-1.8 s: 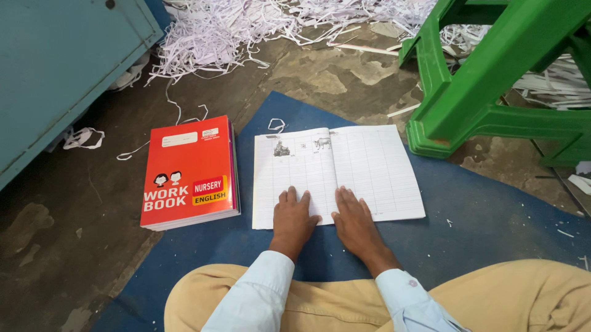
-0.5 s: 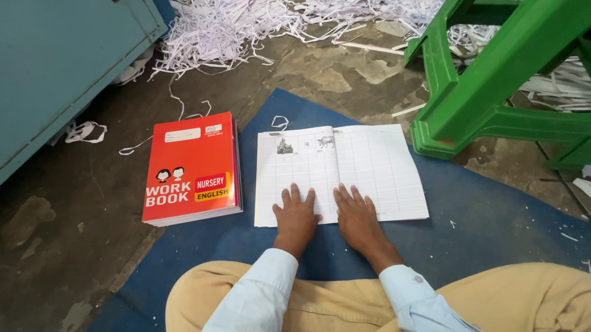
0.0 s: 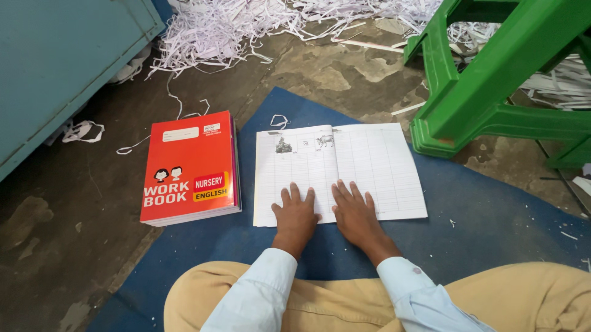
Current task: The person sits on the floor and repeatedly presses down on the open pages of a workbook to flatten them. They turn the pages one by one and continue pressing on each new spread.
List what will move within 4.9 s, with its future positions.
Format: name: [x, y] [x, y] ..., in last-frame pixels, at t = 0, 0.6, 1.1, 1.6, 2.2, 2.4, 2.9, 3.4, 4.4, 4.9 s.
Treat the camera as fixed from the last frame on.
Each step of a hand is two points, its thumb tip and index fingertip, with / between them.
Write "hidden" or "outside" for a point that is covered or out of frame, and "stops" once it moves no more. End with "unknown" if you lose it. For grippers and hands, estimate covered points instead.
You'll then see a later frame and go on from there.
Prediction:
right hand: [336, 208]/[336, 186] [331, 201]/[335, 177] [331, 201]/[334, 175] [331, 196]/[332, 170] [327, 195]/[332, 164] [328, 192]/[331, 162] [326, 181]/[330, 154] [325, 172]/[329, 146] [323, 171]/[330, 132] [324, 171]/[332, 128]

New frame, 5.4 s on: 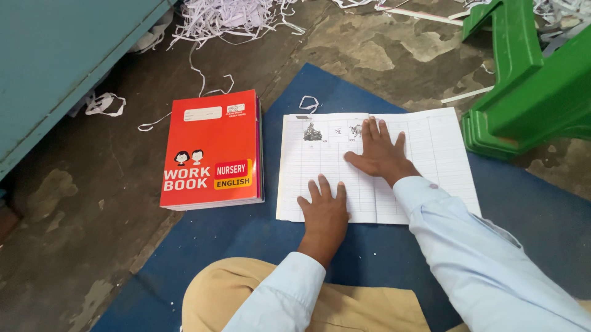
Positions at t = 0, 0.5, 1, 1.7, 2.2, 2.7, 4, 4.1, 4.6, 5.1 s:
right hand: [346, 157]/[368, 120] [337, 163]/[369, 129] [337, 164]/[378, 135] [337, 172]/[380, 143] [338, 176]/[379, 147] [339, 182]/[378, 151] [348, 204]/[380, 173] [351, 207]/[378, 176] [358, 217]/[379, 186] [396, 209]/[405, 192]

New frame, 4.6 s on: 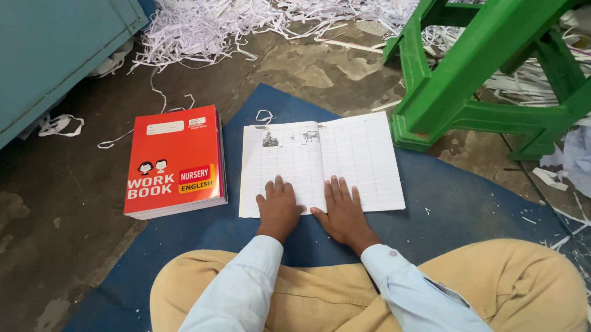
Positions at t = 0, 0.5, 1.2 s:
right hand: [313, 209]/[329, 181] [345, 201]/[351, 186] [376, 194]/[399, 174]

